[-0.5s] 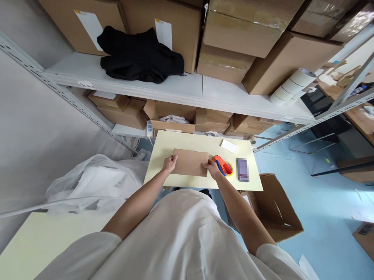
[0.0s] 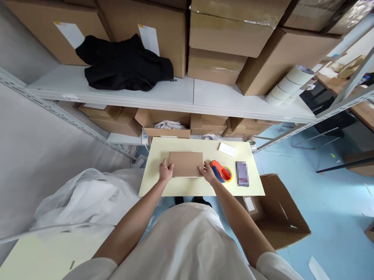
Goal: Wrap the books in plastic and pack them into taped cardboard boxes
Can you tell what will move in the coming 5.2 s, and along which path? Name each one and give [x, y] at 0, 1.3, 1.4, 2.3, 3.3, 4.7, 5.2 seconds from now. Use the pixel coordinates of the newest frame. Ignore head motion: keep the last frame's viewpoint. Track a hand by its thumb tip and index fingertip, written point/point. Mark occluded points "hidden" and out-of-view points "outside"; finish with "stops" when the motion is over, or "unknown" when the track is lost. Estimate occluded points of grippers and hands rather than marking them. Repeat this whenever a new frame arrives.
small brown cardboard box: [186, 164] [200, 158] [200, 158] [197, 165] [197, 160] [193, 165] [194, 154]
blue and orange tape dispenser: [220, 171] [226, 169] [225, 169] [203, 195] [207, 163] [208, 200] [210, 162]
right hand: [200, 168]/[202, 162] [231, 171]/[228, 175] [231, 171]/[227, 176] [209, 188]/[203, 187] [211, 157]/[206, 159] [212, 204]/[211, 188] [214, 166]/[209, 157]

